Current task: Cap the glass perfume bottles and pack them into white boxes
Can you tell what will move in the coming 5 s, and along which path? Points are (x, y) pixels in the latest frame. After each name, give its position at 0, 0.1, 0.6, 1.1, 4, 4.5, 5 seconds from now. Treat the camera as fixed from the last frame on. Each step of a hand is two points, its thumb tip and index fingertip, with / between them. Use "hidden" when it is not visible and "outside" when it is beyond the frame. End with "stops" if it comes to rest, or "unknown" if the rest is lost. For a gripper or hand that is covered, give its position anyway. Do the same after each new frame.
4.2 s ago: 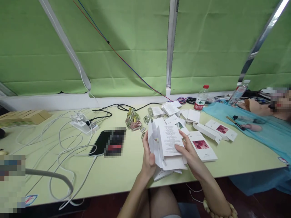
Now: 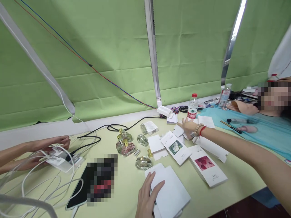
small white box with yellow picture: (165, 111) (165, 111) (168, 109) (169, 112) (164, 98) (168, 121) (164, 122)
right hand: (188, 137)/(177, 124) (187, 136)/(177, 125) (175, 111)/(173, 107) (173, 133)/(175, 123) (167, 102)/(169, 97) (169, 119)/(169, 114) (187, 122)/(186, 117)

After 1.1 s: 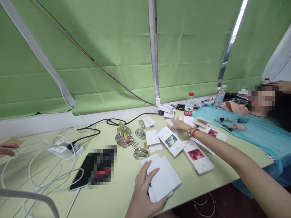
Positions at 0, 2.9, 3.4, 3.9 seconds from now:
small white box with yellow picture: (166, 109) (163, 95) (165, 117) (161, 117)
right hand: (169, 128)/(172, 120) (165, 99)/(167, 95) (166, 116)/(167, 111) (183, 119)/(182, 114)

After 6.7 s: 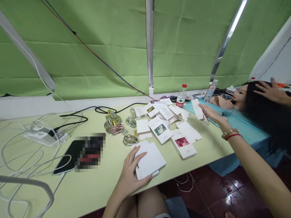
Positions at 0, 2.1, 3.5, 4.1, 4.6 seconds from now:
large white box with green flower picture: (161, 130) (161, 130) (161, 130) (152, 128) (173, 105)
large white box with red flower picture: (183, 144) (183, 144) (180, 108) (174, 120) (174, 120)
large white box with red flower picture: (200, 111) hidden (191, 126) stops
left hand: (146, 173)/(146, 154) (147, 172)/(147, 153) (148, 172)/(147, 153) (149, 177)/(149, 153) (142, 178)/(150, 158)

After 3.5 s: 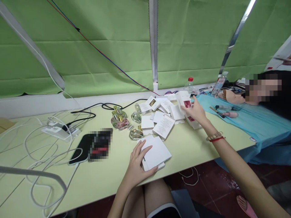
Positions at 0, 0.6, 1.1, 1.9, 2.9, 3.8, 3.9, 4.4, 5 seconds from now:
stack of flat white cardboard inserts: (156, 153) (158, 154) (160, 156) (127, 127) (169, 148) (175, 107) (183, 112) (187, 117) (187, 117)
large white box with green flower picture: (164, 127) (155, 123) (177, 99) (170, 107) stops
large white box with red flower picture: (186, 103) (179, 114) (179, 114) (179, 114) (179, 114) hidden hidden hidden hidden
small white box with green picture: hidden hidden hidden (161, 113) (176, 104) (162, 116) (162, 113) stops
left hand: (153, 165)/(152, 147) (154, 169)/(154, 147) (148, 170)/(155, 152) (121, 139)/(122, 150) (150, 155)/(162, 146) (170, 130)/(172, 118) (168, 139)/(169, 130) (168, 136)/(166, 126) (168, 138)/(169, 128)
right hand: (182, 105)/(192, 96) (167, 129)/(160, 120) (176, 101)/(177, 98) (167, 117)/(162, 110) (175, 110)/(179, 104) (182, 107)/(183, 103) (169, 112)/(170, 107) (180, 111)/(180, 107) (148, 109)/(148, 102)

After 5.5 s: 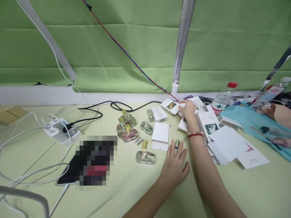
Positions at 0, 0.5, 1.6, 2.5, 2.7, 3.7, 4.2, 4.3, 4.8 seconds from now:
glass perfume bottle with gold sprayer: (145, 157) (145, 157) (145, 157) (125, 157) (126, 153) (126, 151) stops
pale green glass perfume bottle: (147, 128) (147, 128) (147, 128) (148, 127) (149, 128) (160, 164) (169, 191) (169, 196) (168, 201)
clear silver perfume cap: (177, 145) hidden (191, 149) (196, 155) stops
left hand: (188, 163)/(188, 151) (189, 165)/(190, 156) (187, 163)/(194, 161) (127, 162)/(123, 151) (124, 159)/(123, 147) unknown
right hand: (180, 106)/(178, 104) (157, 120)/(161, 110) (169, 108)/(171, 97) (148, 131)/(149, 127) (149, 132)/(149, 125) (184, 134)/(180, 133) (157, 148)/(151, 143) (150, 152)/(142, 147) (139, 152)/(140, 148)

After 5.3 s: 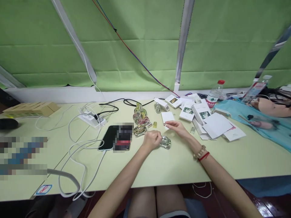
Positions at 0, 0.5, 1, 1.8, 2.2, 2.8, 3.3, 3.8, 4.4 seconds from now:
pale green glass perfume bottle: (165, 142) (165, 135) (164, 135) (165, 135) (165, 134) (167, 136) (167, 137) (166, 131) (150, 112)
clear silver perfume cap: (192, 130) (192, 130) (192, 130) (189, 127) (187, 126) (169, 126) hidden hidden hidden
left hand: (160, 133)/(160, 139) (164, 132)/(163, 131) (167, 134)/(164, 132) (168, 134)/(163, 134) (168, 134)/(164, 134) (172, 137)/(167, 137) (171, 141)/(168, 131) (130, 120)/(133, 117) (129, 120)/(131, 118)
right hand: (165, 126)/(164, 123) (168, 127)/(164, 125) (165, 129)/(163, 128) (172, 123)/(170, 119) (186, 128)/(186, 125) (171, 124)/(165, 122) (164, 135)/(162, 132) (164, 137)/(166, 131) (149, 113)/(149, 111)

